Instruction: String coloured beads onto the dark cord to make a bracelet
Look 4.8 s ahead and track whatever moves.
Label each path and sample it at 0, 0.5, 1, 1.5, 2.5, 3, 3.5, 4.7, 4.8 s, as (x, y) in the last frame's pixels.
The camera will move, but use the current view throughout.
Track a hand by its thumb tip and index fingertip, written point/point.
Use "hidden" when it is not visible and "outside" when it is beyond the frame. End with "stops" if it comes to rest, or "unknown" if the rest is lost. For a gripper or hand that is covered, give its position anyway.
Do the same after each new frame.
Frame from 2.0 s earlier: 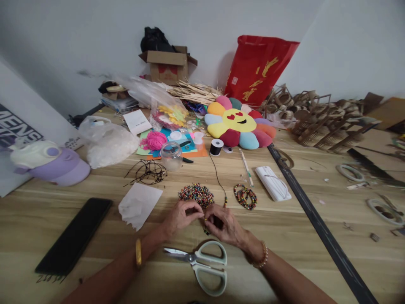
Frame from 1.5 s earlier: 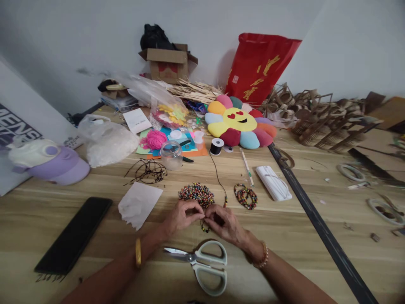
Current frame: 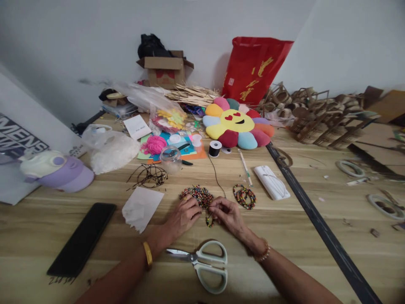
dark cord strung with coloured beads: (209, 224) (210, 224) (210, 224) (209, 223) (207, 227) (209, 231) stops
left hand: (200, 212)/(203, 215) (201, 212)/(203, 216) (200, 212)/(201, 216) (198, 210)/(200, 212) (200, 219)/(201, 218) (202, 221)/(200, 219) (201, 222)/(200, 219) stops
right hand: (210, 208)/(211, 210) (211, 207)/(211, 210) (211, 208)/(210, 210) (209, 210)/(209, 208) (206, 217)/(206, 221) (205, 219)/(205, 224) (205, 221)/(206, 226) stops

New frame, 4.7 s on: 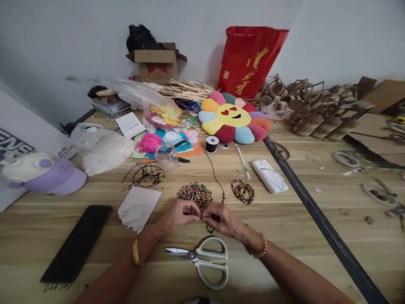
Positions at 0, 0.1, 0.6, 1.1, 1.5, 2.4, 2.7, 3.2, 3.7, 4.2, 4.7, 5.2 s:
left hand: (201, 222)/(199, 218) (201, 222)/(199, 218) (201, 220)/(200, 221) (202, 216)/(201, 218) (198, 209)/(201, 211) (197, 210)/(200, 212) (199, 211)/(200, 211) (200, 213)/(201, 212) (200, 214)/(202, 213) stops
right hand: (202, 219)/(203, 222) (202, 220)/(202, 222) (201, 222)/(203, 220) (202, 222)/(203, 220) (204, 213)/(205, 218) (205, 210)/(206, 215) (204, 212)/(205, 215) (204, 212)/(205, 217) (204, 214)/(204, 218) (204, 215)/(205, 219) (203, 215)/(204, 218) (202, 217)/(203, 217)

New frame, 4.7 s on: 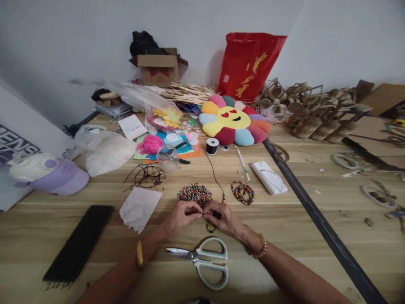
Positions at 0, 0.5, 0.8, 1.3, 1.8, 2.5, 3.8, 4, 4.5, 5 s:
left hand: (201, 216)/(203, 215) (202, 217)/(200, 217) (201, 214)/(201, 216) (202, 215)/(201, 217) (203, 216)/(202, 218) (201, 214)/(200, 217) (193, 205)/(196, 207) (193, 206)/(198, 205) (194, 207)/(197, 210) (195, 209)/(197, 211)

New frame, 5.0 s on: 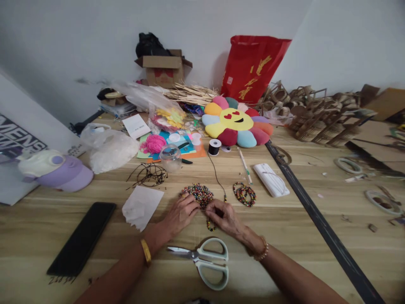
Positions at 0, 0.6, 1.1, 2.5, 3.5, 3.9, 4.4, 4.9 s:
left hand: (197, 209)/(199, 211) (198, 211)/(200, 211) (198, 213)/(201, 213) (200, 215)/(202, 215) (200, 215)/(203, 216) (200, 215)/(203, 216) (202, 216)/(203, 217) (200, 213)/(202, 215)

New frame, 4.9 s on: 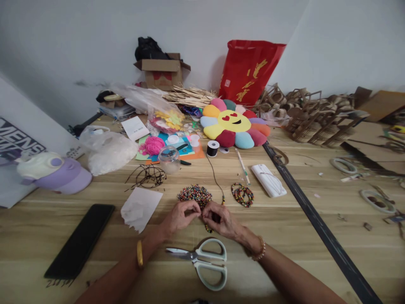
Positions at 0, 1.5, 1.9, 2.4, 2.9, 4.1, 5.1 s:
dark cord strung with coloured beads: (209, 230) (205, 226) (207, 225) (205, 224) (204, 222) (201, 222) (205, 223)
left hand: (198, 213)/(200, 216) (196, 207)/(198, 208) (192, 206)/(194, 207) (192, 205)/(195, 205) (191, 206)/(198, 207) (178, 202)/(181, 205) (190, 202)/(191, 207)
right hand: (203, 219)/(204, 221) (202, 218)/(204, 219) (213, 194)/(215, 198) (195, 209)/(197, 204) (194, 209)/(198, 212) (196, 211)/(195, 216) (200, 204)/(200, 208)

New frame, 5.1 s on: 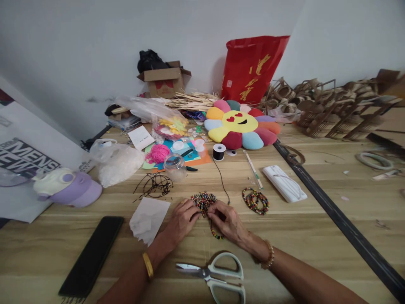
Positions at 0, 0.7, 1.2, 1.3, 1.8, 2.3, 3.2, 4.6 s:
left hand: (198, 212)/(201, 216) (200, 211)/(202, 214) (198, 212)/(200, 213) (198, 212)/(200, 213) (200, 217)/(200, 215) (201, 218)/(201, 216) (203, 222)/(202, 220) (203, 221)/(202, 225)
right hand: (210, 213)/(209, 218) (209, 213)/(210, 219) (210, 215)/(210, 220) (210, 215)/(209, 220) (210, 218)/(209, 223) (209, 219)/(208, 224) (208, 220)/(208, 224) (206, 223)/(207, 227)

